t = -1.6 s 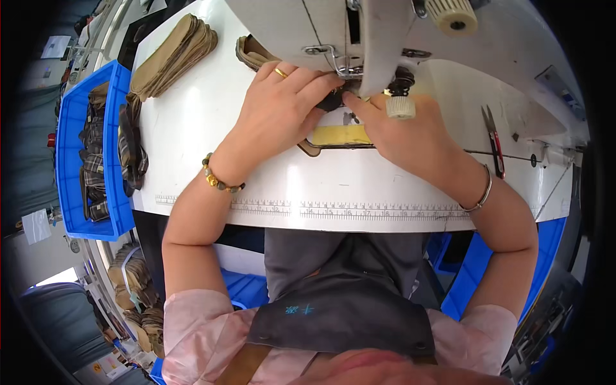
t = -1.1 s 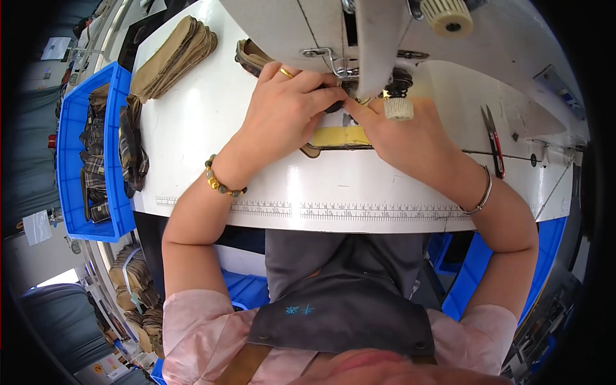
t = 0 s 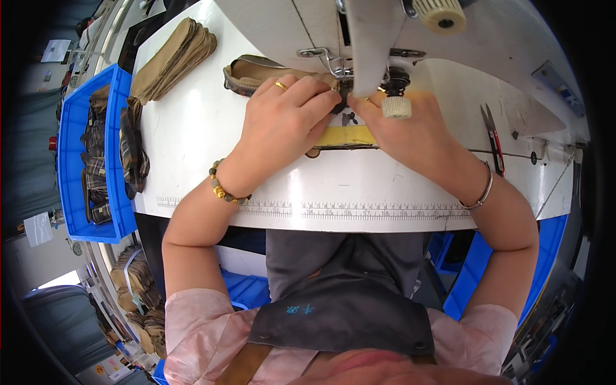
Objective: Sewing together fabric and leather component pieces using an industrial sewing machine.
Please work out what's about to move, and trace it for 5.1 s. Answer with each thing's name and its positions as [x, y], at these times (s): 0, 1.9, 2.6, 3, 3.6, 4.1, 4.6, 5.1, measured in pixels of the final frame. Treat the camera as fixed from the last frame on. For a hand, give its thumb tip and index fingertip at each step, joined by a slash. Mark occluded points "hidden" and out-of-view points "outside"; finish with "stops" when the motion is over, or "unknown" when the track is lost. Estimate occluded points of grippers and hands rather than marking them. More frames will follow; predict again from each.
plaid zip pouch with tan lining: [279, 77] [275, 88] [275, 86] [275, 87] [273, 87] [270, 95] [280, 164] [324, 201]
left hand: [320, 113]/[333, 97] [309, 96]/[312, 86] [315, 117]/[334, 101] [319, 113]/[337, 99] [322, 103]/[336, 88] [315, 103]/[327, 88] [317, 211]/[329, 200] [272, 216]/[256, 194]
right hand: [362, 119]/[370, 119] [377, 111]/[380, 112] [364, 116]/[367, 117] [369, 113]/[382, 118] [365, 117]/[373, 115] [366, 115]/[376, 117] [338, 184]/[339, 188] [389, 220]/[384, 214]

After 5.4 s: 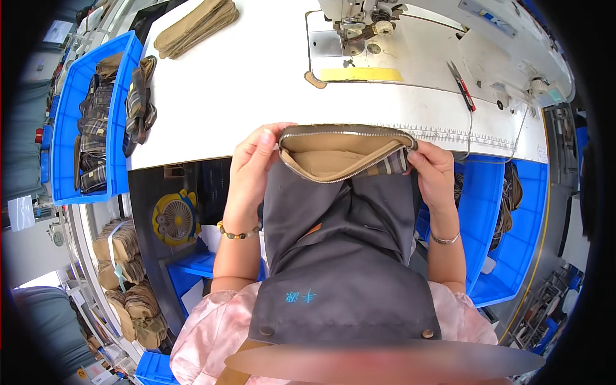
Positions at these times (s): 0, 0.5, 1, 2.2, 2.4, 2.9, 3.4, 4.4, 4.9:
plaid zip pouch with tan lining: [346, 152] [430, 154] [503, 215] hidden hidden hidden hidden hidden hidden
plaid pouch shell with gold label: [139, 103] [139, 103] [139, 103] [139, 103] [139, 103] [139, 97] [260, 135] [303, 159] [300, 177]
tan oval fabric panel: [191, 23] [191, 23] [191, 23] [204, 22] [276, 72] [279, 79] stops
left hand: [272, 129]/[290, 126] [279, 112]/[286, 119] [288, 96]/[285, 98] [208, 32]/[200, 31] [279, 89]/[269, 86] [149, 92]/[127, 92] [235, 143]/[243, 137] [284, 140]/[293, 144] [297, 159]/[294, 156]
right hand: [406, 154]/[401, 141] [484, 188]/[483, 175] [510, 241]/[518, 240] [395, 109]/[395, 99] [368, 115]/[370, 92] [329, 132]/[330, 92] [322, 115]/[309, 118] [320, 168]/[322, 159] [308, 181]/[315, 178]

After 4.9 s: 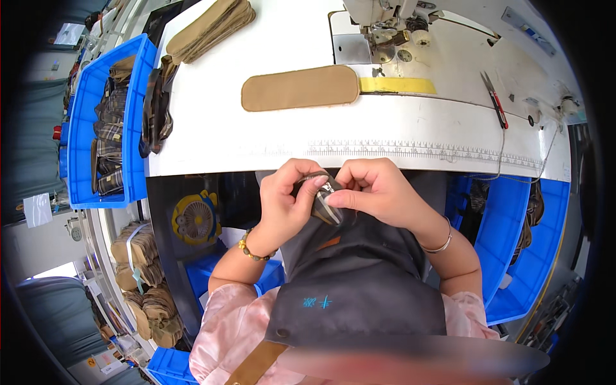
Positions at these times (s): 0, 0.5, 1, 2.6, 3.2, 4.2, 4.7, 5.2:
plaid pouch shell with gold label: [322, 196] [300, 189] [315, 87] [304, 89] [303, 91] [313, 74] [313, 72] [315, 70]
left hand: [319, 176]/[317, 172] [306, 173]/[303, 163] [354, 71]/[356, 71] [352, 73]/[348, 70] [353, 71]/[348, 66] [367, 49]/[357, 36] [358, 48]/[358, 35] [356, 43]/[355, 31]
right hand: [331, 203]/[338, 199] [344, 167]/[344, 162] [366, 122]/[360, 103] [379, 117]/[369, 98] [380, 114]/[372, 103] [388, 91]/[379, 81] [391, 87]/[382, 78] [388, 77]/[376, 65]

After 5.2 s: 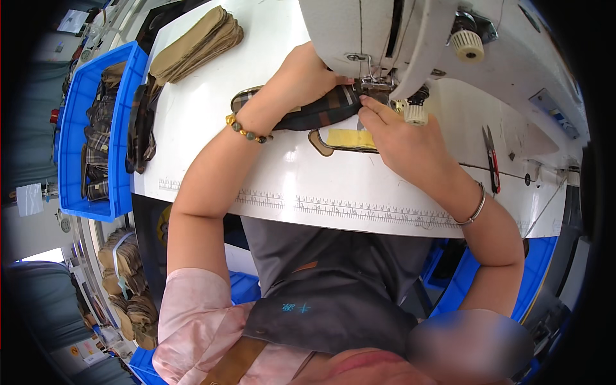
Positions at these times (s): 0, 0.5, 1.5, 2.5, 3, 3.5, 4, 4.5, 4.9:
left hand: [348, 77]/[350, 62] [348, 75]/[352, 61] [342, 105]/[352, 95] [349, 94]/[354, 88] [348, 98]/[354, 89] [345, 104]/[351, 95] [342, 102]/[348, 94] [344, 104]/[351, 95] [344, 97]/[349, 87]
right hand: [378, 122]/[367, 108] [385, 126]/[373, 118] [380, 132]/[361, 112] [375, 119]/[364, 107] [376, 111]/[375, 112] [382, 135]/[381, 128] [378, 139]/[379, 135] [378, 133]/[375, 127] [375, 124]/[372, 119]

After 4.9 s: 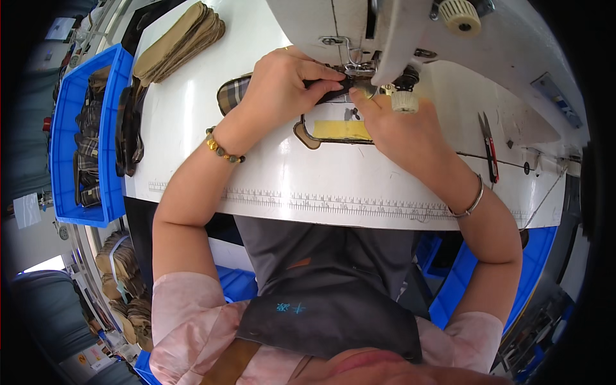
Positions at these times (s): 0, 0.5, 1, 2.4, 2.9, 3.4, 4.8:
plaid pouch shell with gold label: [283, 93] [283, 96] [287, 130] [286, 123] [287, 119] [288, 124] [298, 134]
right hand: [366, 113]/[363, 108] [373, 112]/[363, 101] [370, 121]/[358, 106] [368, 118]/[341, 97] [366, 122]/[342, 102] [364, 126]/[344, 105] [367, 110]/[368, 107]

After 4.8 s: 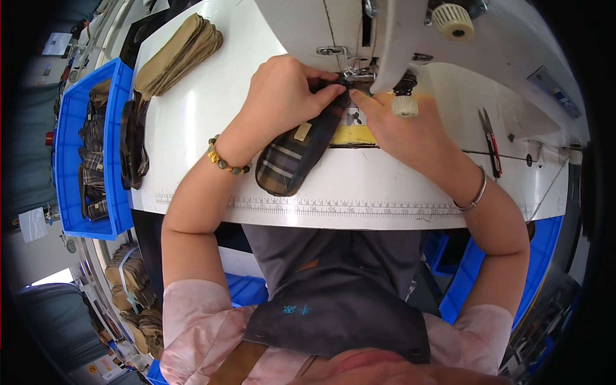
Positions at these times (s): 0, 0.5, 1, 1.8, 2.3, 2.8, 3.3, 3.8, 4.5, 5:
plaid pouch shell with gold label: [302, 141] [312, 147] [312, 150] [323, 144] [325, 130] [327, 130] [326, 110] [328, 99] [326, 97] [322, 85]
tan oval fabric panel: hidden [315, 149] [316, 153] [326, 147] [325, 135] [327, 135] [325, 113] [326, 102] [325, 101] [324, 90]
left hand: [336, 90]/[331, 76] [335, 92]/[325, 84] [320, 105]/[328, 92] [320, 118]/[337, 94] [300, 195]/[342, 145] [318, 185]/[348, 151] [330, 159]/[350, 128] [329, 146]/[351, 116] [337, 144]/[347, 123] [322, 118]/[336, 96]
right hand: [368, 113]/[369, 110] [366, 136]/[367, 130] [347, 167]/[353, 160] [358, 156]/[361, 153] [361, 188]/[355, 170] [355, 194]/[360, 185] [357, 178]/[358, 158] [357, 166]/[361, 154] [359, 175]/[359, 161] [360, 151]/[357, 135]

